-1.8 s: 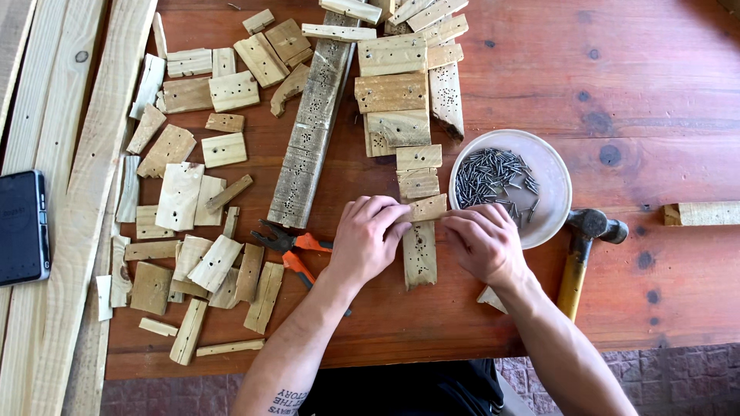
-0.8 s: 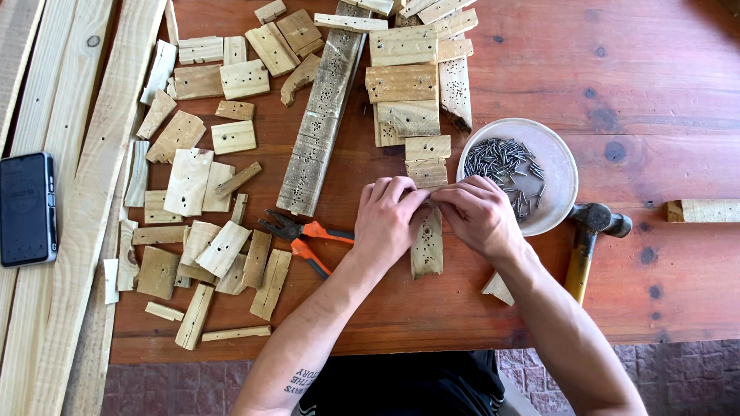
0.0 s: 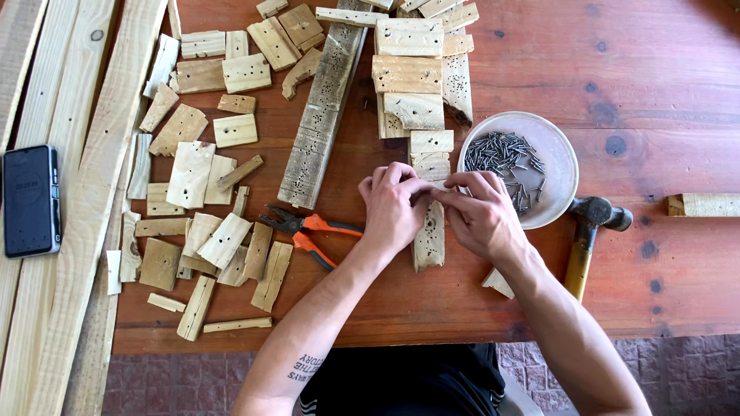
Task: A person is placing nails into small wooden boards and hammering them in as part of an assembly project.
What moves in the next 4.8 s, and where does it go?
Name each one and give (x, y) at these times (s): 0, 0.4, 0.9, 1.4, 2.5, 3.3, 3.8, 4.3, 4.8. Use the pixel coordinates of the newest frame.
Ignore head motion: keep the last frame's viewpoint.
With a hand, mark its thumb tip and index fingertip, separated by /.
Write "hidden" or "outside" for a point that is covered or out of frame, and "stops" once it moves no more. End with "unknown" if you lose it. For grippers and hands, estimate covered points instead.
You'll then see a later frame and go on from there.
hammer with yellow handle: (584, 239) (584, 239) (587, 239) (509, 234) (458, 233) (467, 224) (471, 234) (476, 231) (474, 226)
left hand: (428, 197)/(432, 192) (431, 195)/(431, 193) (431, 197)/(430, 185) (423, 202)/(429, 191) (423, 202)/(433, 191) (425, 205)/(418, 170) (425, 204)/(423, 182) (421, 203)/(422, 185) (428, 198)/(431, 185)
right hand: (447, 200)/(437, 198) (494, 213)/(494, 195) (572, 249)/(580, 249) (511, 253)/(494, 233) (460, 253)/(452, 235) (469, 240)/(454, 225) (475, 252)/(459, 234) (479, 249)/(465, 231) (476, 245)/(463, 226)

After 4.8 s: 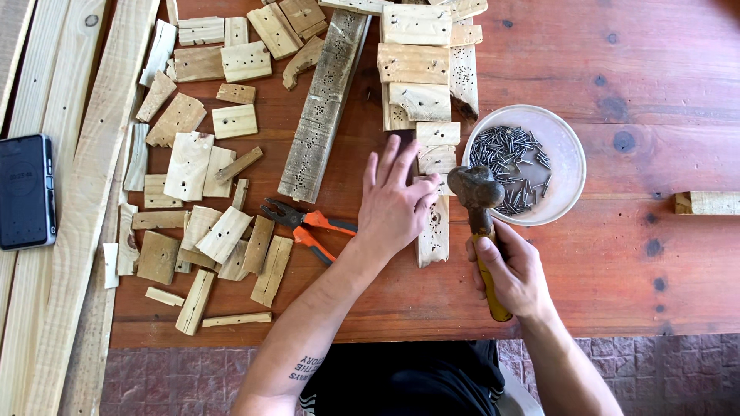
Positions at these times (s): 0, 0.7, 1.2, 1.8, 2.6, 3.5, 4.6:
hammer with yellow handle: (481, 222) (473, 219) (511, 228) (495, 228) (620, 207) (591, 210) (591, 210)
small wide tan wooden block: (532, 263) (532, 263) (532, 263) (532, 263) (532, 263) (559, 268) (474, 201)
left hand: (434, 193)/(437, 179) (437, 188)/(436, 181) (435, 191)/(435, 183) (436, 188)/(435, 179) (431, 188)/(439, 178) (441, 217)/(443, 196) (433, 219)/(408, 188)
right hand: (483, 241)/(470, 222) (477, 237)/(462, 228) (508, 245)/(492, 230) (491, 244)/(477, 250) (604, 227)/(601, 224) (507, 294)/(526, 245) (464, 227)/(453, 217)

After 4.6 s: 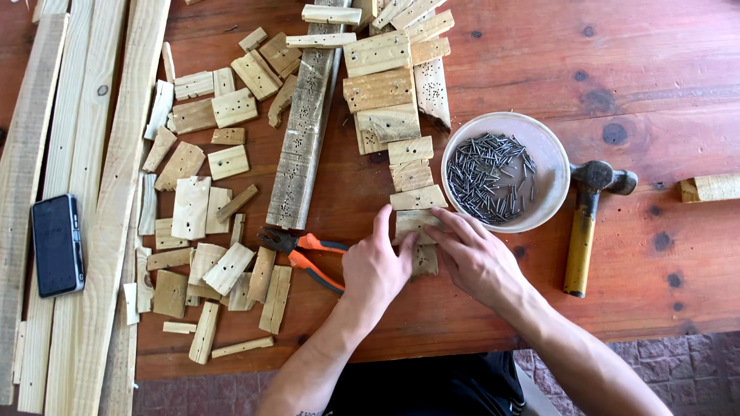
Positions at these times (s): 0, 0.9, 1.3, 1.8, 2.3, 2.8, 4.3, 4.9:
hammer with yellow handle: (585, 211) (585, 211) (585, 211) (585, 211) (585, 211) (585, 211) (588, 206) (467, 259)
small steel nail: hidden hidden hidden (467, 180) (446, 218) (417, 226) stops
left hand: (413, 237)/(387, 208) (427, 242)/(426, 223) (426, 242)/(425, 224) (424, 242)/(422, 226) (425, 241)/(419, 219) (420, 244)/(418, 219) (423, 226)/(416, 230) (421, 229)/(419, 233)
right hand: (442, 243)/(430, 234) (466, 194)/(453, 173) (461, 195)/(461, 183) (469, 183)/(470, 177) (448, 223)/(445, 220) (423, 232)/(421, 234) (575, 219)/(582, 226) (469, 274)/(449, 270)

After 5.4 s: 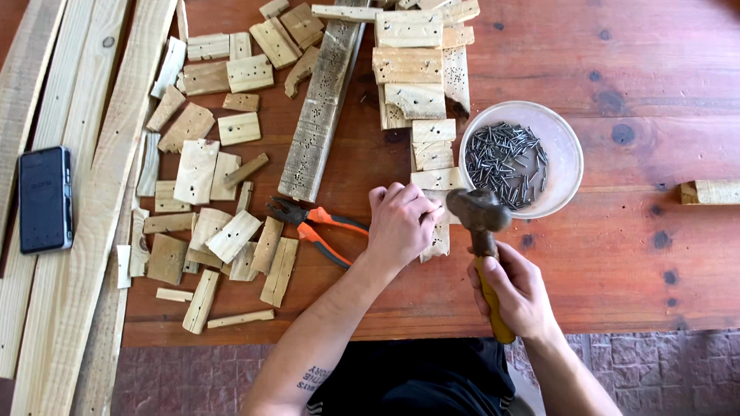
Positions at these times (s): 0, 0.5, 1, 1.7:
hammer with yellow handle: (484, 246) (475, 244) (477, 243) (501, 252)
left hand: (436, 210)/(435, 214) (436, 210)/(436, 211) (430, 225)/(432, 197) (436, 225)/(430, 198)
right hand: (488, 259)/(468, 253) (480, 255)/(460, 252) (483, 255)/(463, 250) (506, 273)/(482, 255)

